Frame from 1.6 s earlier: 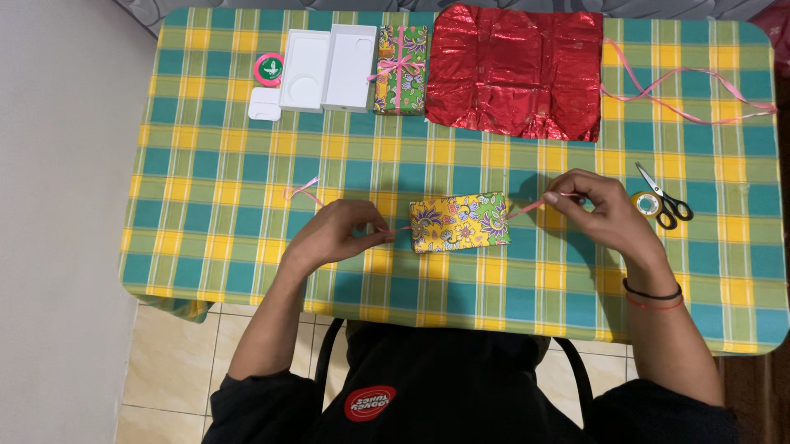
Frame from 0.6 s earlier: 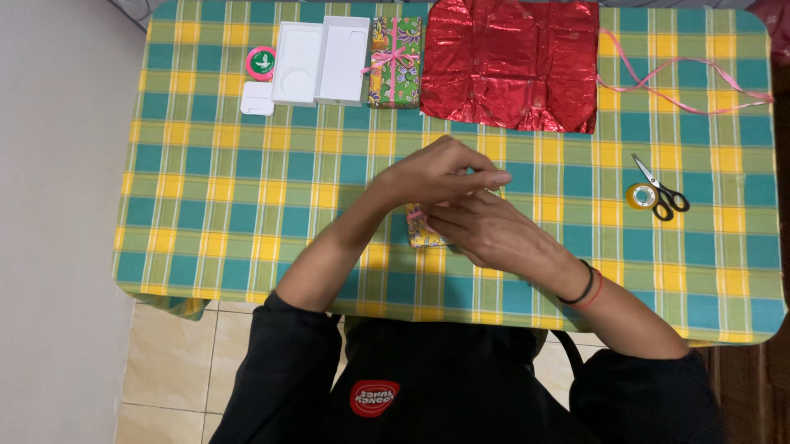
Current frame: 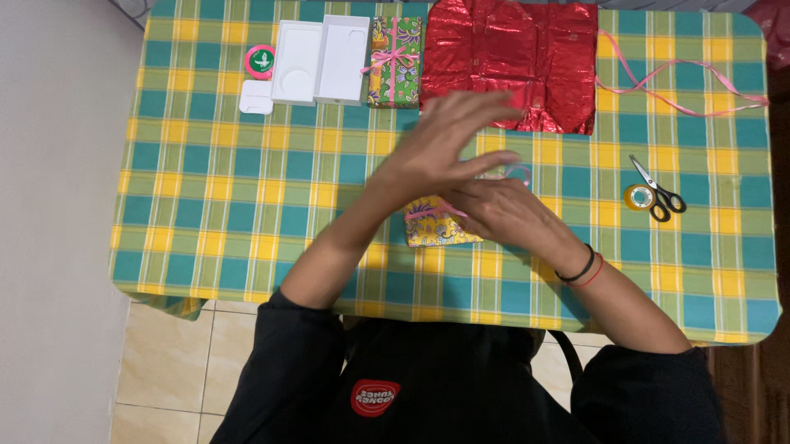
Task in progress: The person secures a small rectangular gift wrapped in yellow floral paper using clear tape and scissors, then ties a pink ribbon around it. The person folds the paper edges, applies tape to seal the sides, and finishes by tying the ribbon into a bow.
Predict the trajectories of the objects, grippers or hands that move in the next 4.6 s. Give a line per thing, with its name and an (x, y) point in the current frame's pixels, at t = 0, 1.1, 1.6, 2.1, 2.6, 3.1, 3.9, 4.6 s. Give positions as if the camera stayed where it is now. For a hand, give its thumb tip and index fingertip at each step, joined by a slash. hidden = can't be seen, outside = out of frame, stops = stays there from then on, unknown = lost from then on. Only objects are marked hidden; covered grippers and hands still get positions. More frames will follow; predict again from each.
left hand: (514, 162)/(518, 110) (374, 172)/(390, 167) (367, 188)/(381, 182) (365, 192)/(379, 185) (338, 174)/(353, 172) (334, 173)/(348, 169) (330, 169)/(342, 162) (333, 169)/(345, 162)
right hand: (450, 218)/(443, 196) (507, 196)/(493, 177) (516, 199)/(510, 176) (485, 242)/(477, 178) (483, 245)/(488, 185) (526, 215)/(516, 204) (576, 217)/(575, 214) (555, 182)/(556, 170)

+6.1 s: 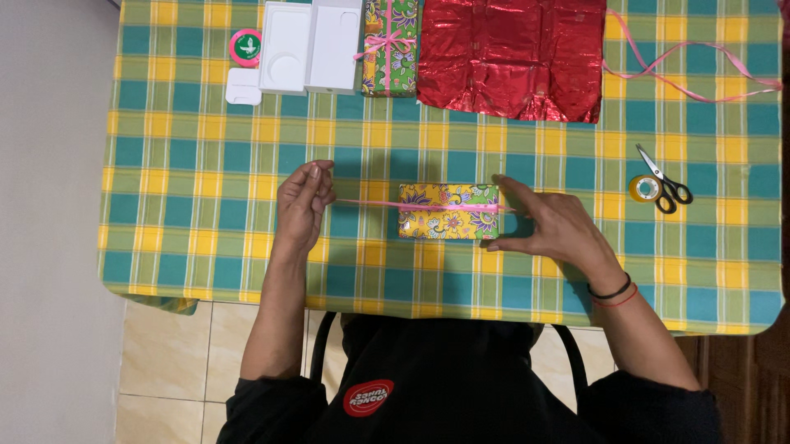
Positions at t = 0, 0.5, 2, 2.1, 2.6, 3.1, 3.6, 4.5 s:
left hand: (317, 169)/(331, 165) (339, 159)/(353, 159) (422, 192)/(424, 180) (425, 200)/(431, 187) (430, 204)/(418, 200) (431, 197)/(415, 194) (435, 189)/(417, 187) (416, 216)/(403, 223)
right hand: (492, 255)/(502, 179) (541, 222)/(556, 226) (488, 196)/(494, 193) (481, 196)/(487, 191) (476, 201)/(472, 188) (482, 214)/(466, 203) (449, 244)/(460, 212) (469, 229)/(475, 231)

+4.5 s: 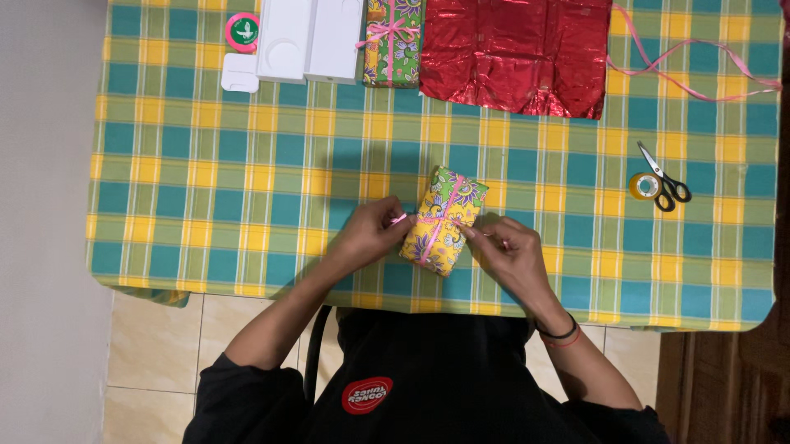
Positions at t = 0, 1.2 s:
right hand: (468, 234)/(474, 235) (488, 214)/(489, 202)

